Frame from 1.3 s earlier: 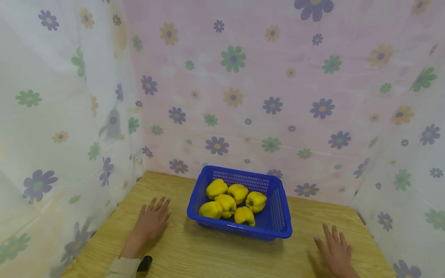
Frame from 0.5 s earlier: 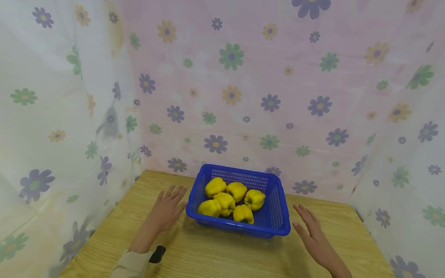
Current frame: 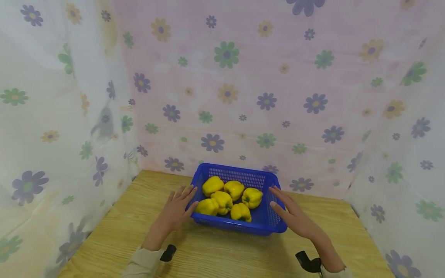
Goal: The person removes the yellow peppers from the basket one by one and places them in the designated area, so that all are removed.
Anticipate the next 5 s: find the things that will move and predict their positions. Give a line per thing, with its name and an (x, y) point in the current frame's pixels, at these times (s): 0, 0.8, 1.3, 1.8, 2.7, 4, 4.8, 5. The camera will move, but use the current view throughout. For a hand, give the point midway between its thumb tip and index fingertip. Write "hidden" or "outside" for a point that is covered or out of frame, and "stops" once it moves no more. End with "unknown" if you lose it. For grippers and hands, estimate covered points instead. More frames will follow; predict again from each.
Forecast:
right hand: (274, 197) (264, 180) (256, 190) (256, 195) (253, 193) (255, 191) (260, 187) (262, 185)

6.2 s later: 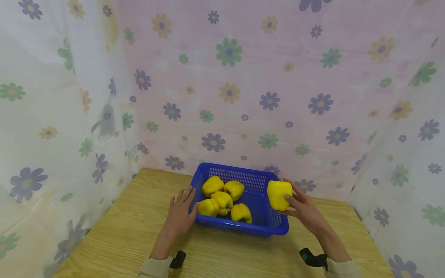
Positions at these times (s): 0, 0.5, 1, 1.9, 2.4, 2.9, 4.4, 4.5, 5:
yellow bell pepper: (280, 195) (295, 198) (300, 203) (295, 205) (294, 202) stops
right hand: (288, 187) (307, 191) (311, 198) (303, 200) (300, 196) (300, 194) (309, 192) (311, 191) (310, 182)

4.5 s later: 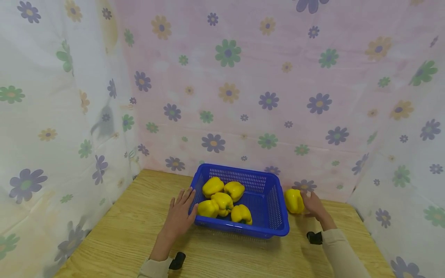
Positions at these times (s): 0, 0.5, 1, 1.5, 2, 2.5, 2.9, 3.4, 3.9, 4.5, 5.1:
right hand: (312, 191) (310, 182) (289, 185) (263, 195) (249, 205) (245, 205) (248, 209) stops

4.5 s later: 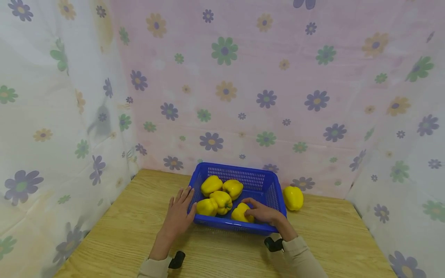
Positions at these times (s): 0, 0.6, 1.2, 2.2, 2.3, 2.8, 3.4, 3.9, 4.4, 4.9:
yellow bell pepper: (243, 213) (244, 213) (245, 213) (247, 207) (247, 207) (250, 207) (258, 209) (267, 209) (283, 210) (299, 215)
right hand: (246, 209) (247, 210) (248, 210) (251, 200) (251, 200) (255, 199) (264, 200) (275, 202) (294, 204) (311, 210)

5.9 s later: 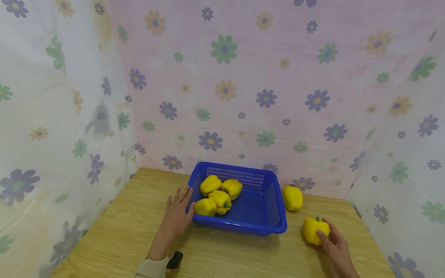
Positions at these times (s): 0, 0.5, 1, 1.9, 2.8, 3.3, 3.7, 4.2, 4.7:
yellow bell pepper: (316, 231) (319, 227) (317, 219) (316, 207) (311, 201) stops
right hand: (327, 223) (329, 218) (329, 212) (326, 200) (320, 195) (319, 194) (316, 195) (323, 194) (320, 184)

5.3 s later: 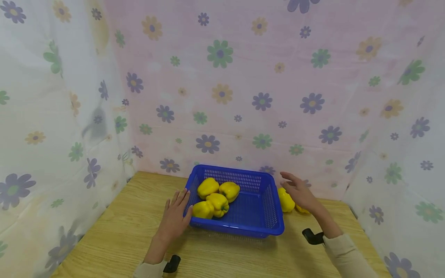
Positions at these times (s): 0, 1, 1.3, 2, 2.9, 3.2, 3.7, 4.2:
yellow bell pepper: (229, 192) (229, 192) (229, 192) (229, 191) (233, 192) (236, 196) (237, 197) (238, 200)
right hand: (286, 178) (247, 185) (245, 186) (238, 190) (234, 189) (238, 189) (238, 191) (238, 197)

